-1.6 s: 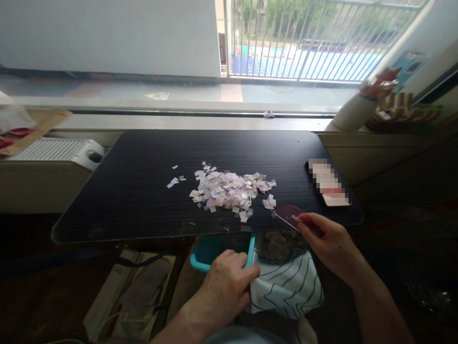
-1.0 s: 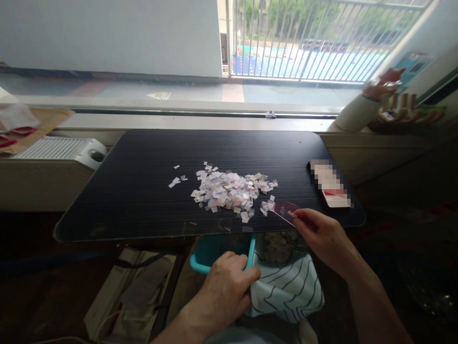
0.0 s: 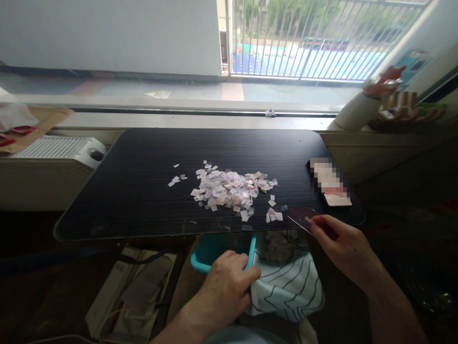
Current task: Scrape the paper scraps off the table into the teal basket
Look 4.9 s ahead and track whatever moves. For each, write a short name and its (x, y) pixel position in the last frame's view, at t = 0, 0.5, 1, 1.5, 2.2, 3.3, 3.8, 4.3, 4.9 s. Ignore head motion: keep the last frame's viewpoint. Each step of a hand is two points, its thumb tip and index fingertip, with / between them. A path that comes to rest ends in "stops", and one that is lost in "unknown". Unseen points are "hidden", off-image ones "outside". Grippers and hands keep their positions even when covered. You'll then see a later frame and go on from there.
teal plastic basket: (222, 251) (221, 252) (221, 251) (221, 251) (222, 251) (257, 251) (254, 252) (239, 253) (228, 253)
translucent pink protractor: (301, 218) (299, 220) (290, 216) (286, 214) (298, 210) (284, 221) (279, 232) (257, 236) (261, 219)
left hand: (249, 282)/(254, 283) (249, 285)/(255, 284) (251, 284)/(255, 283) (250, 283)/(254, 283) (250, 282)/(255, 281) (286, 300)/(282, 294) (283, 299)/(280, 293) (269, 297)/(267, 292) (258, 294)/(258, 287)
right hand: (310, 225)/(307, 225) (312, 227)/(309, 228) (298, 222)/(295, 224) (293, 220)/(291, 221) (308, 219)/(306, 218) (297, 229)/(291, 229) (293, 237)/(289, 239) (273, 239)/(267, 242) (273, 224)/(271, 231)

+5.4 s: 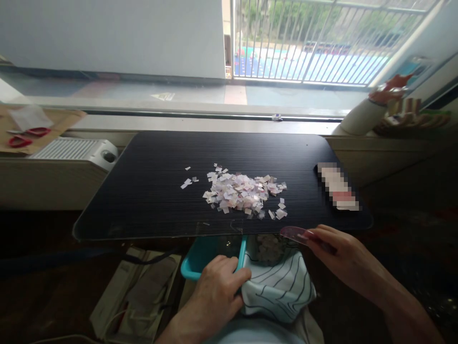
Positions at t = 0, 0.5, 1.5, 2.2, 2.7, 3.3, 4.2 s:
translucent pink protractor: (294, 234) (289, 223) (282, 214) (283, 217) (298, 211) (305, 215) (300, 218)
right hand: (306, 241)/(305, 246) (297, 227)/(293, 227) (287, 222)/(284, 226) (290, 223)/(287, 227) (301, 220)/(298, 221) (309, 222)/(306, 223) (307, 225)/(303, 226)

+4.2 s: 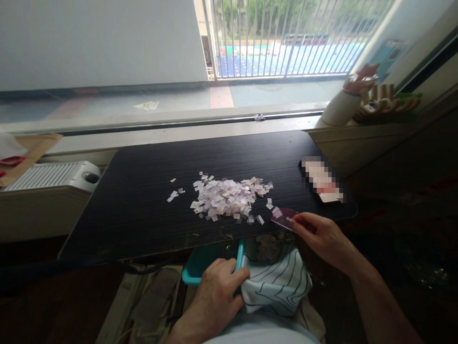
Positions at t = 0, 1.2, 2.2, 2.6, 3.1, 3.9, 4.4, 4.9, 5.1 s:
translucent pink protractor: (285, 218) (290, 186) (281, 178) stops
right hand: (294, 223)/(291, 224) (295, 190)/(295, 182) (279, 195)/(274, 196) (279, 199)/(277, 202) (272, 202)/(275, 204) (284, 202)/(281, 202) (275, 198)/(273, 203) (280, 199)/(280, 200) (276, 198)/(274, 200)

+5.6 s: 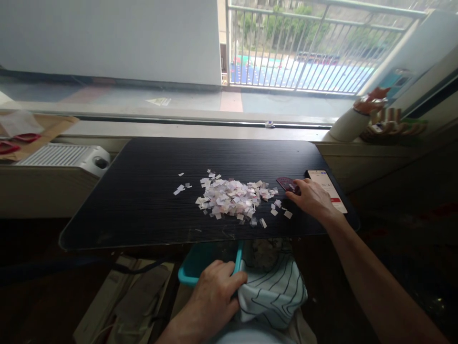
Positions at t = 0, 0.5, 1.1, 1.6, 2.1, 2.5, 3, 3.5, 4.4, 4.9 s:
teal plastic basket: (211, 263) (216, 263) (219, 264) (225, 268) (225, 268) (224, 266) stops
translucent pink protractor: (288, 184) (286, 187) (307, 204) (304, 236) (287, 226) (288, 223) (284, 227) (294, 227) (291, 219) (303, 235)
left hand: (231, 293)/(241, 290) (237, 295)/(246, 294) (242, 297)/(251, 296) (250, 300)/(259, 299) (252, 301)/(259, 300) (251, 296)/(258, 295) (250, 294)/(256, 295) (251, 292)/(256, 295) stops
right hand: (289, 192)/(290, 185) (290, 194)/(294, 188) (316, 213)/(313, 207) (312, 236)/(306, 231) (295, 231)/(288, 225) (299, 229)/(292, 223) (294, 231)/(288, 227) (304, 229)/(296, 225) (301, 224)/(295, 220) (312, 235)/(304, 231)

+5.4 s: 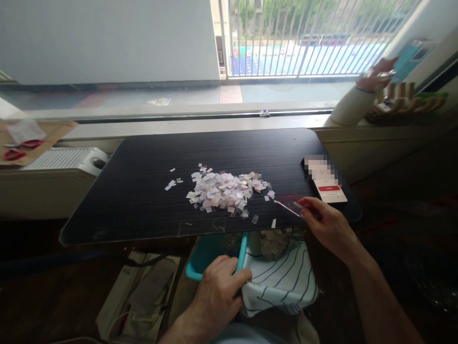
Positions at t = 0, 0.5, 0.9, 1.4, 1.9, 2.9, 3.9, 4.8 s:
teal plastic basket: (217, 255) (216, 255) (217, 256) (218, 257) (219, 256) (235, 257) (223, 255) (222, 265)
translucent pink protractor: (289, 204) (294, 205) (292, 206) (279, 201) (287, 234) (261, 223) (295, 236) (289, 250)
left hand: (243, 282)/(249, 283) (240, 283)/(249, 284) (241, 283)/(249, 285) (243, 285)/(250, 287) (245, 283)/(251, 284) (260, 300)/(257, 294) (247, 291)/(250, 291) (241, 322)/(249, 310)
right hand: (304, 211)/(300, 206) (303, 208)/(298, 204) (307, 213)/(302, 209) (294, 203)/(286, 202) (304, 235)/(298, 235) (276, 227)/(268, 223) (314, 240)/(307, 237) (301, 257)/(294, 251)

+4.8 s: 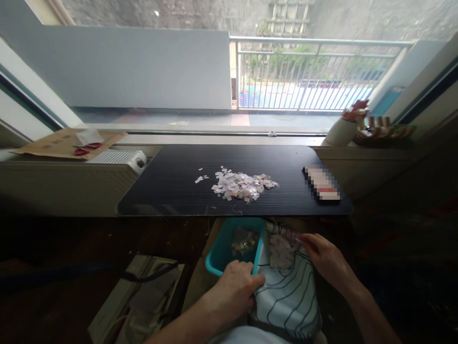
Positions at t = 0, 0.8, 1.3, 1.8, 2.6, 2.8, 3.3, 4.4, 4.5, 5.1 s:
teal plastic basket: (237, 247) (225, 248) (228, 241) (230, 241) (228, 239) stops
translucent pink protractor: (294, 237) (257, 186) (262, 193) (266, 197) (272, 198) (279, 196) (277, 195) (281, 200) (282, 201) (289, 206)
left hand: (253, 295)/(260, 286) (249, 287)/(244, 280) (251, 275)/(247, 268) (252, 272)/(251, 268) (250, 267)/(251, 264) (250, 267)/(252, 263) (249, 267)/(252, 264) (248, 264)/(252, 262) stops
right hand: (305, 240)/(299, 238) (259, 187)/(254, 186) (271, 196)/(266, 194) (274, 197)/(271, 197) (282, 198)/(278, 198) (287, 197)/(283, 196) (287, 195)/(283, 196) (290, 200)/(285, 200) (289, 201)/(285, 201) (298, 209)/(295, 208)

